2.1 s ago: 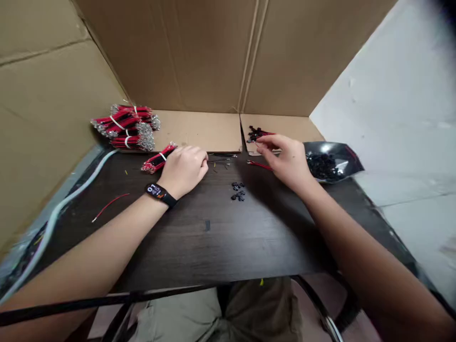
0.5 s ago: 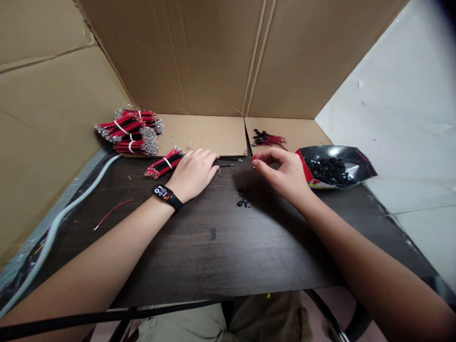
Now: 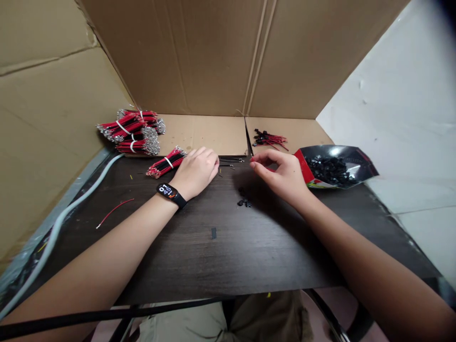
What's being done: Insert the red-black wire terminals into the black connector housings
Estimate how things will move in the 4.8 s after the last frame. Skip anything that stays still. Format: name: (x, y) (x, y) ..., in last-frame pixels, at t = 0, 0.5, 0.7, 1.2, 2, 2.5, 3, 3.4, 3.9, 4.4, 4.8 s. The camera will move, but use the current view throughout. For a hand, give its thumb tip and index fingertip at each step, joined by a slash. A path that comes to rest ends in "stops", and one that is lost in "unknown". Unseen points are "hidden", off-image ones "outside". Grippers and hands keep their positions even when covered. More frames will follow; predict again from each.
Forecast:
short red wire with terminal: (253, 160) (253, 159) (253, 160) (246, 161) (242, 166) (241, 166) (241, 169) (240, 170) (240, 170) (240, 170) (250, 159)
short black wire with terminal: (227, 166) (227, 166) (227, 165) (240, 165) (241, 171) (239, 169) (241, 169) (240, 169) (240, 169) (240, 169) (249, 158)
left hand: (217, 162)/(217, 166) (218, 163)/(217, 167) (219, 160)/(218, 164) (241, 168)/(239, 173) (244, 178)/(243, 176) (243, 177)/(243, 178) (242, 173)/(241, 169) (239, 171)/(238, 167) (240, 168)/(239, 167) (243, 168)/(240, 169) (243, 200)/(241, 197)
right hand: (253, 163)/(251, 164) (253, 163)/(252, 165) (253, 163)/(251, 164) (242, 167)/(244, 166) (238, 174)/(241, 170) (239, 173)/(240, 171) (239, 175)/(238, 175) (239, 176)/(237, 175) (239, 174)/(238, 174) (241, 170)/(240, 174) (253, 160)/(253, 163)

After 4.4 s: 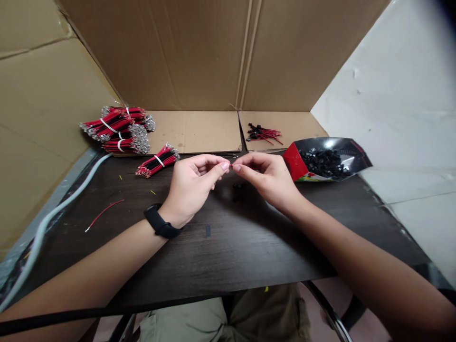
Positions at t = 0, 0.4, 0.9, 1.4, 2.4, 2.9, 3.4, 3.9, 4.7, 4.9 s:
short red wire with terminal: (232, 166) (242, 154) (241, 156) (237, 161) (233, 166) (231, 167) (231, 170) (232, 170) (233, 167) (234, 166)
short black wire with terminal: (232, 165) (241, 154) (240, 155) (235, 162) (232, 165) (231, 166) (230, 169) (231, 169) (233, 166) (233, 166)
small black connector housing: hidden (236, 190) (222, 168) (222, 165) (223, 165) stops
left hand: (234, 164)/(231, 165) (236, 196)/(234, 194) (226, 170)/(227, 162) (226, 169)/(227, 162) (226, 168)/(223, 163) (229, 171)/(228, 162) (231, 172)/(228, 164) stops
right hand: (232, 167)/(232, 170) (244, 155)/(245, 158) (243, 157)/(244, 161) (239, 163)/(239, 167) (238, 166)/(237, 171) (235, 168)/(236, 173) (234, 169)/(237, 176) (235, 170)/(237, 176) (237, 169)/(236, 174) (240, 170)/(237, 173)

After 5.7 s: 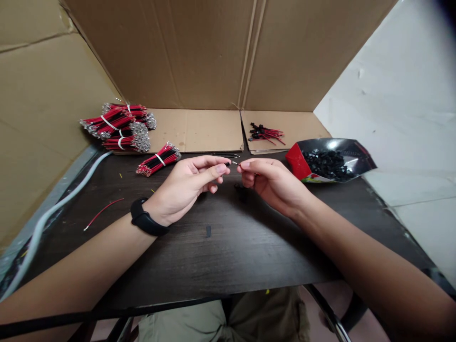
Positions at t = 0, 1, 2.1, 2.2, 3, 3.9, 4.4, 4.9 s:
short red wire with terminal: (237, 164) (231, 167) stops
small black connector housing: (228, 165) (217, 170) (226, 169) (227, 169) (227, 169) (215, 164) (218, 166) (225, 167)
left hand: (232, 170)/(232, 165) (223, 172)/(222, 170) (230, 170)/(231, 171) (230, 170)/(231, 171) (231, 172)/(232, 171) (219, 159)/(219, 163) (220, 161)/(222, 165) (228, 165)/(225, 168)
right hand: (242, 167)/(239, 173) (237, 165)/(240, 180) (234, 169)/(232, 177) stops

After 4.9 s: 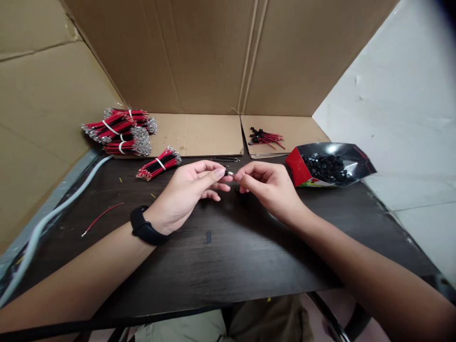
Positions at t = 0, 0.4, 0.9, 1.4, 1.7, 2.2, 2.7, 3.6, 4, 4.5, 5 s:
short red wire with terminal: (232, 174) (232, 176) (232, 178) (231, 178) (231, 178) (232, 176) (233, 177) (272, 138) (268, 140) hidden hidden
short black wire with terminal: (232, 173) (231, 175) (231, 177) (231, 177) (231, 177) (232, 175) (232, 175) (271, 136) (267, 138) hidden hidden
small black connector housing: (226, 172) (226, 174) (228, 176) (228, 176) (229, 176) (229, 175) (226, 175) (262, 134) (261, 134) hidden hidden
short red wire with terminal: hidden hidden hidden hidden hidden hidden hidden (263, 170) (263, 170) (263, 170) (260, 159)
left hand: (229, 170)/(226, 173) (230, 173)/(228, 173) (234, 176)/(231, 175) (233, 176)/(231, 175) (233, 178)/(231, 176) (234, 179)/(231, 172) (231, 179)/(228, 172) (218, 170)/(218, 165) (216, 168)/(216, 165) (232, 193)/(243, 187) (231, 188)/(232, 188)
right hand: (235, 176)/(236, 183) (237, 180)/(238, 185) (238, 180)/(237, 185) (234, 179)/(233, 185) (234, 179)/(234, 188) (232, 175)/(234, 183) (235, 178)/(234, 182) (269, 135)/(268, 134) (270, 138)/(266, 135) (263, 166)/(259, 168) (269, 159)/(260, 159)

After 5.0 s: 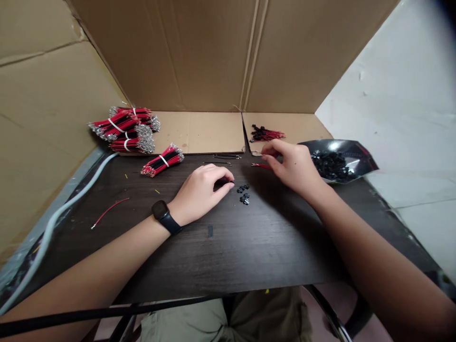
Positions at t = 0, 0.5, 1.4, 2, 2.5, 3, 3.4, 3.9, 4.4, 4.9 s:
short red wire with terminal: (261, 155) (244, 159) (244, 164) (236, 161) (233, 169) (231, 172) (230, 170) (232, 168) (233, 171) (234, 176)
short black wire with terminal: (217, 162) (219, 162) (219, 160) (231, 176) (230, 180) (227, 173) (231, 177) (234, 176) (231, 180) (229, 181)
left hand: (231, 184)/(233, 184) (205, 162)/(211, 160) (205, 163)/(204, 169) (231, 175)/(232, 177) (225, 168)/(228, 171) (225, 159)/(223, 163) (230, 163)/(228, 165) (233, 166)/(231, 166) stops
right hand: (269, 155)/(261, 156) (247, 161)/(240, 162) (252, 165)/(239, 166) (235, 165)/(234, 169) (230, 174)/(231, 177) (237, 173)/(229, 171) (231, 172)/(232, 170) stops

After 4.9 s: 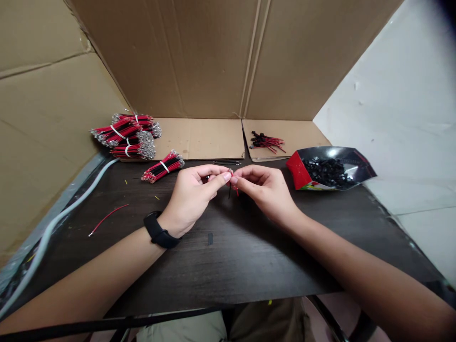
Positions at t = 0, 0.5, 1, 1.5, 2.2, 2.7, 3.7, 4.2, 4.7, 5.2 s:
short red wire with terminal: (235, 184) (232, 176) (234, 187) (232, 178) (231, 176) (240, 168) (238, 172) (236, 174) stops
short black wire with terminal: (230, 188) (228, 187) (230, 189) (231, 176) (231, 174) (239, 165) (237, 170) (235, 172) stops
left hand: (236, 174)/(234, 173) (235, 174)/(233, 174) (237, 177)/(234, 175) (233, 172)/(230, 171) (233, 173)/(230, 175) (225, 174)/(228, 169) (227, 172)/(226, 168) (227, 170)/(230, 169) stops
right hand: (230, 181)/(233, 180) (229, 182)/(230, 178) (228, 183)/(231, 185) (229, 178)/(226, 180) (231, 178)/(227, 184) (243, 170)/(242, 174) (241, 174)/(240, 180) (240, 176)/(237, 181) stops

